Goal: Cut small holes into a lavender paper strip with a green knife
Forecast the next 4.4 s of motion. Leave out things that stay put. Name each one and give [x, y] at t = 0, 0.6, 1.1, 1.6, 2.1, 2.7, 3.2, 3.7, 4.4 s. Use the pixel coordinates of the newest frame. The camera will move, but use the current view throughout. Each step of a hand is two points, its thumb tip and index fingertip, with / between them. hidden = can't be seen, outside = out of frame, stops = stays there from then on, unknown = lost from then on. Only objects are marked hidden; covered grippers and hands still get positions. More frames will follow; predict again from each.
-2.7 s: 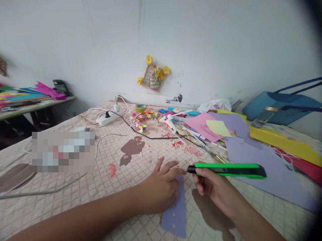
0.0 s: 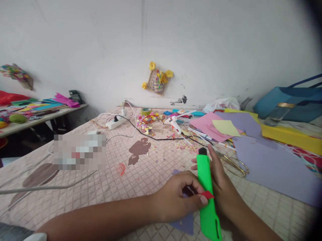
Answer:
green and black utility knife: [207, 194] [197, 176] [202, 178] [196, 180] [196, 181] [211, 167] [201, 179] [196, 186] [182, 173]
small red paper strip: [207, 195] [189, 168] [179, 153] [177, 165] [177, 165] [179, 161] [177, 157] [171, 165] [157, 166]
left hand: [212, 201]/[201, 200] [191, 172]/[184, 173] [176, 161]/[181, 160] [171, 170]/[183, 168] [170, 169]/[181, 168] [170, 166]/[179, 164] [171, 164]/[180, 158] [164, 166]/[168, 167] [146, 161]/[153, 160]
right hand: [199, 168]/[207, 147] [200, 167]/[197, 168] [198, 181]/[191, 170] [198, 183]/[188, 173] [197, 182]/[188, 172] [205, 164]/[205, 155] [201, 191]/[197, 152] [195, 187]/[186, 161] [185, 178]/[164, 163]

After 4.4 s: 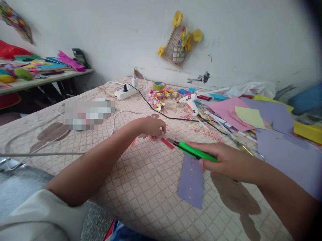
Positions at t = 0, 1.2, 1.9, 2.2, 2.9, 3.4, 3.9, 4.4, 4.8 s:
green and black utility knife: [200, 154] [198, 158] [208, 161] [199, 158] [190, 152] [189, 152] [193, 155] [201, 159] [188, 152]
right hand: [201, 160]/[181, 142] [199, 165]/[180, 155] [201, 163]/[186, 145] [199, 164]/[181, 144] [191, 157]/[173, 139] [190, 157]/[170, 141] [196, 161]/[176, 144] [203, 165]/[180, 146] [190, 159]/[173, 140]

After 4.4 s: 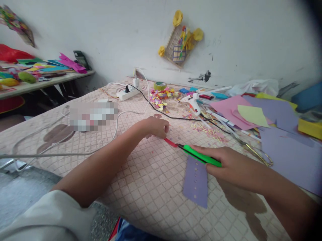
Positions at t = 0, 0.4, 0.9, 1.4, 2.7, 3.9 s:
green and black utility knife: [205, 159] [192, 152] [198, 147] [232, 144] [214, 151] [227, 147]
lavender paper strip with holes: [196, 180] [196, 180] [196, 180] [196, 180] [195, 178] [204, 171]
small red paper strip: [171, 143] [170, 143] [171, 143] [178, 142] [198, 157] [201, 147]
left hand: [162, 138]/[165, 134] [163, 138]/[165, 134] [162, 136]/[168, 136] [172, 142]/[171, 142] [192, 152]/[193, 155] [195, 149]/[194, 145]
right hand: [208, 165]/[184, 145] [194, 158]/[176, 140] [194, 151]/[186, 134] [216, 141]/[219, 141] [204, 156]/[207, 157] [206, 147]/[207, 140]

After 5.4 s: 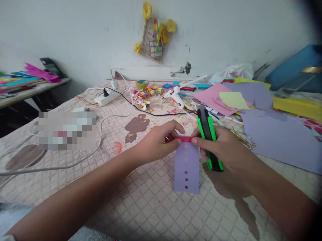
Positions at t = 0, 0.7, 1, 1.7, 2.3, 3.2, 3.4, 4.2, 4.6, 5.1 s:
green and black utility knife: [209, 139] [213, 135] [213, 135] [223, 132] [200, 149] [203, 139] [203, 137] [202, 140] [200, 149] [199, 149]
lavender paper strip with holes: [187, 165] [184, 158] [182, 159] [191, 142] [177, 147] [181, 145] [181, 143] [179, 144] [178, 149] [178, 149]
small red paper strip: [185, 139] [187, 133] [185, 133] [200, 133] stops
left hand: [180, 142]/[183, 137] [178, 135]/[182, 134] [179, 136]/[182, 134] [170, 132]/[175, 124] [166, 150]/[167, 144] [167, 144]/[173, 143] [166, 140]/[174, 140] [169, 146]/[172, 142] [167, 154]/[168, 152] [164, 153]/[165, 152]
right hand: [190, 138]/[193, 138] [192, 134]/[194, 130] [193, 135]/[196, 132] [203, 128]/[206, 131] [196, 156]/[191, 153] [193, 145]/[190, 139] [193, 141]/[193, 141] [192, 143]/[195, 146] [192, 158]/[193, 157] [193, 155]/[197, 158]

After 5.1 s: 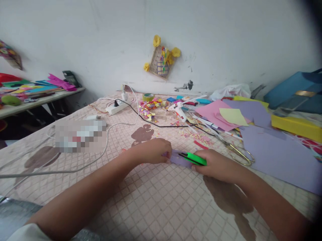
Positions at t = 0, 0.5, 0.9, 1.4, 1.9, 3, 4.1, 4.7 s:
green and black utility knife: [200, 161] [200, 157] [200, 153] [200, 154] [198, 155] [208, 150] stops
left hand: [167, 163]/[168, 161] [168, 156]/[168, 158] [169, 154]/[173, 152] [167, 152]/[172, 154] [175, 154]/[177, 153] [171, 154]/[178, 155] [167, 154]/[168, 156] [167, 152]/[167, 154]
right hand: [194, 166]/[198, 169] [197, 163]/[197, 165] [191, 156]/[194, 157] [194, 156]/[193, 157] [192, 156]/[189, 155] [190, 153]/[185, 151] [198, 164]/[191, 167] [196, 157]/[194, 163]

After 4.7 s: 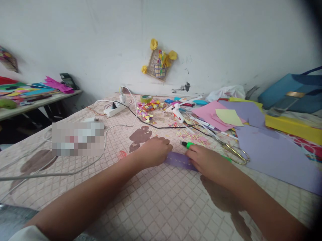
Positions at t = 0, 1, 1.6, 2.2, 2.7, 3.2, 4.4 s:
left hand: [165, 153]/[165, 155] [164, 153]/[167, 156] [163, 151]/[169, 153] [166, 165]/[167, 169] [168, 162]/[169, 165] [167, 157]/[171, 162] [169, 160]/[168, 163]
right hand: [193, 157]/[191, 164] [194, 158]/[190, 163] [195, 159]/[190, 163] [189, 170]/[188, 175] [191, 165]/[188, 170] [192, 162]/[188, 169] [186, 162]/[185, 169]

